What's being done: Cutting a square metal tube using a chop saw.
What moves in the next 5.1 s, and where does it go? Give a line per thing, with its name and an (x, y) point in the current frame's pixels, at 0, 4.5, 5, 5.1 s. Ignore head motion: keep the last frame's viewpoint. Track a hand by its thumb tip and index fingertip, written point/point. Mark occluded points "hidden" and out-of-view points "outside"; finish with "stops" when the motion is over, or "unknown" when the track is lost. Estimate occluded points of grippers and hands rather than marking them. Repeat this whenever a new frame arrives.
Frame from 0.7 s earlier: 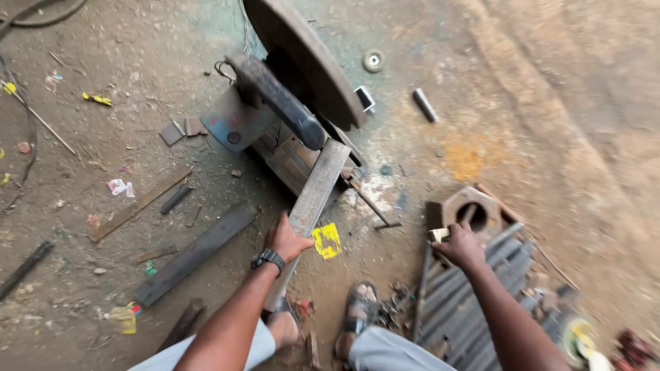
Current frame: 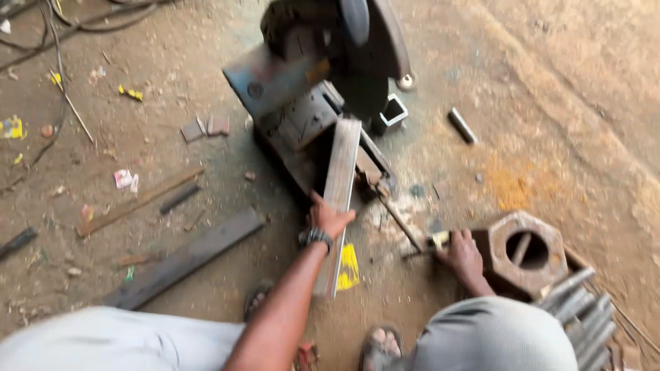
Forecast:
long square metal tube: (338, 201) (321, 169) (315, 164) (312, 164)
chop saw with hinged cutting head: (315, 64) hidden (377, 54) (380, 50)
left hand: (350, 216)/(306, 193) (331, 192)/(319, 197) (324, 188)/(311, 194) (321, 187)/(308, 192)

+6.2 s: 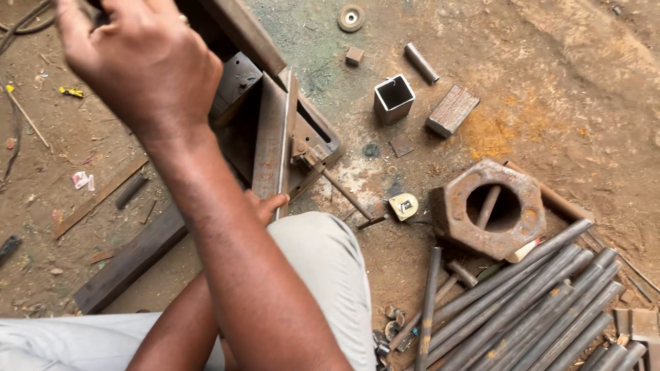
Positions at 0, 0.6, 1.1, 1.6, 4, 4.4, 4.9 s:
long square metal tube: (272, 155) (281, 205) (341, 188) (341, 190) (327, 186) stops
chop saw with hinged cutting head: (227, 41) (173, 128) (255, 119) (267, 115) hidden (249, 121) (251, 123)
left hand: (289, 200)/(282, 197) (295, 220)/(283, 226) (353, 215)/(341, 213) (353, 218)/(343, 218) (337, 212)/(327, 211) stops
right hand: outside/(102, 16) (133, 79)/(173, 71) (265, 109)/(282, 94) (296, 110)/(306, 102) unknown

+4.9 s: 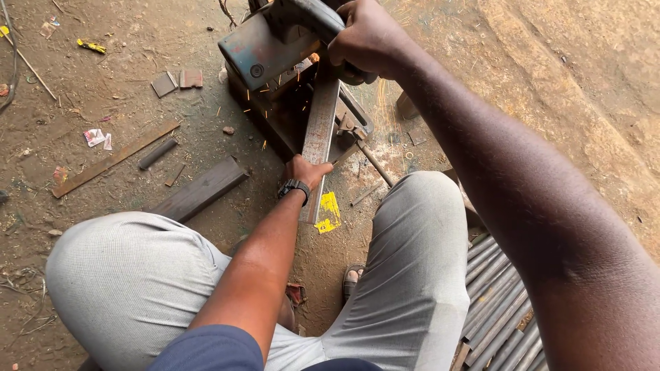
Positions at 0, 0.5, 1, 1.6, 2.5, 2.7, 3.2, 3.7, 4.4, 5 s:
chop saw with hinged cutting head: (299, 41) (303, 43) (306, 47) (304, 44) (307, 42) (307, 41) (306, 44) (309, 52) (305, 53) (317, 51)
right hand: (340, 59)/(334, 36) (345, 66)/(338, 45) (347, 74)/(340, 50) (347, 78)/(343, 43) (354, 84)/(355, 43) (353, 83)/(352, 47) (352, 87)/(354, 49) (357, 97)/(356, 59) (358, 98)/(357, 56) (365, 107)/(369, 68)

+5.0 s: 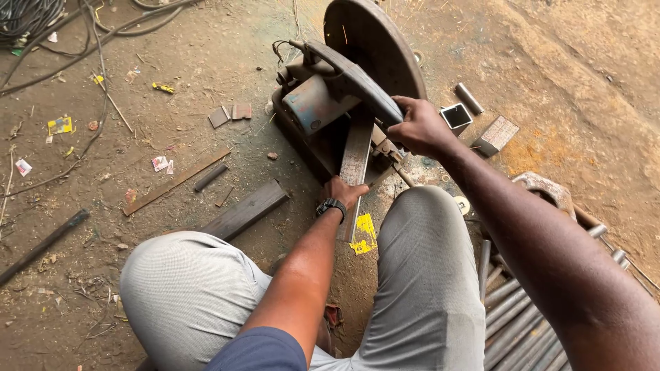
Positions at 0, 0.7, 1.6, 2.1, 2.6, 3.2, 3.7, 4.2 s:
right hand: (393, 133)/(395, 100) (396, 143)/(400, 110) (399, 149)/(401, 115) stops

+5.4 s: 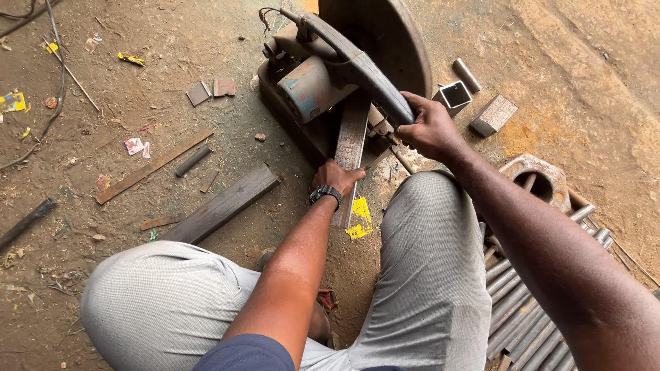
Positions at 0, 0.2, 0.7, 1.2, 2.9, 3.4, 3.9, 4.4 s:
long square metal tube: (350, 151) (349, 150) (349, 150) (350, 150) (334, 163) (338, 161) (343, 161) (414, 150)
chop saw with hinged cutting head: (345, 73) (344, 73) (345, 72) (345, 73) hidden hidden outside outside
left hand: (362, 174)/(341, 171) (362, 173)/(342, 171) (363, 172)/(342, 170) (362, 171)/(341, 168) (323, 176)/(341, 180) (336, 176)/(335, 163) (334, 186)/(341, 160) (391, 208)/(395, 165)

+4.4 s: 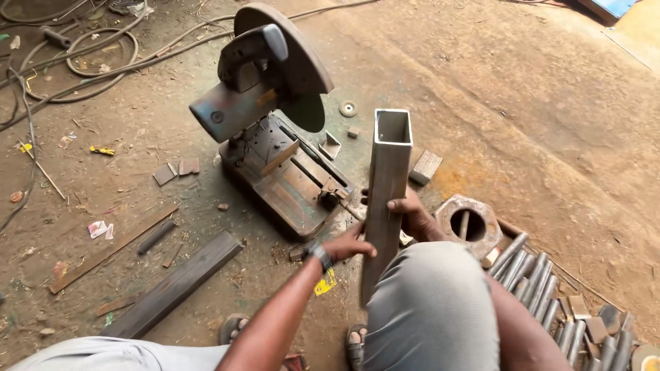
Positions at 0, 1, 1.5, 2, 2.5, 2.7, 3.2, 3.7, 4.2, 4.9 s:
long square metal tube: (386, 201) (406, 137) (389, 135) (391, 128) (437, 151) (451, 167) (456, 183) (434, 190) (385, 197) (307, 190)
chop saw with hinged cutting head: (263, 91) (291, 71) (305, 69) (311, 60) (303, 52) (299, 45) (297, 67) (312, 74) stops
left hand: (375, 255)/(374, 219) (298, 5)/outside (303, 10)/outside (303, 9)/outside (295, 6)/outside outside (295, 11)/(258, 17) (360, 238)/(364, 218) (358, 248)/(336, 187) (298, 218)/(274, 197)
right hand: (391, 205)/(377, 177) (383, 147)/(364, 120) (373, 146)/(355, 124) (371, 139)/(359, 122) (415, 164)/(392, 144) (441, 184)/(409, 155) (463, 202)/(441, 161) (441, 200)/(422, 166) (364, 233)/(349, 216) (379, 235)/(376, 225)

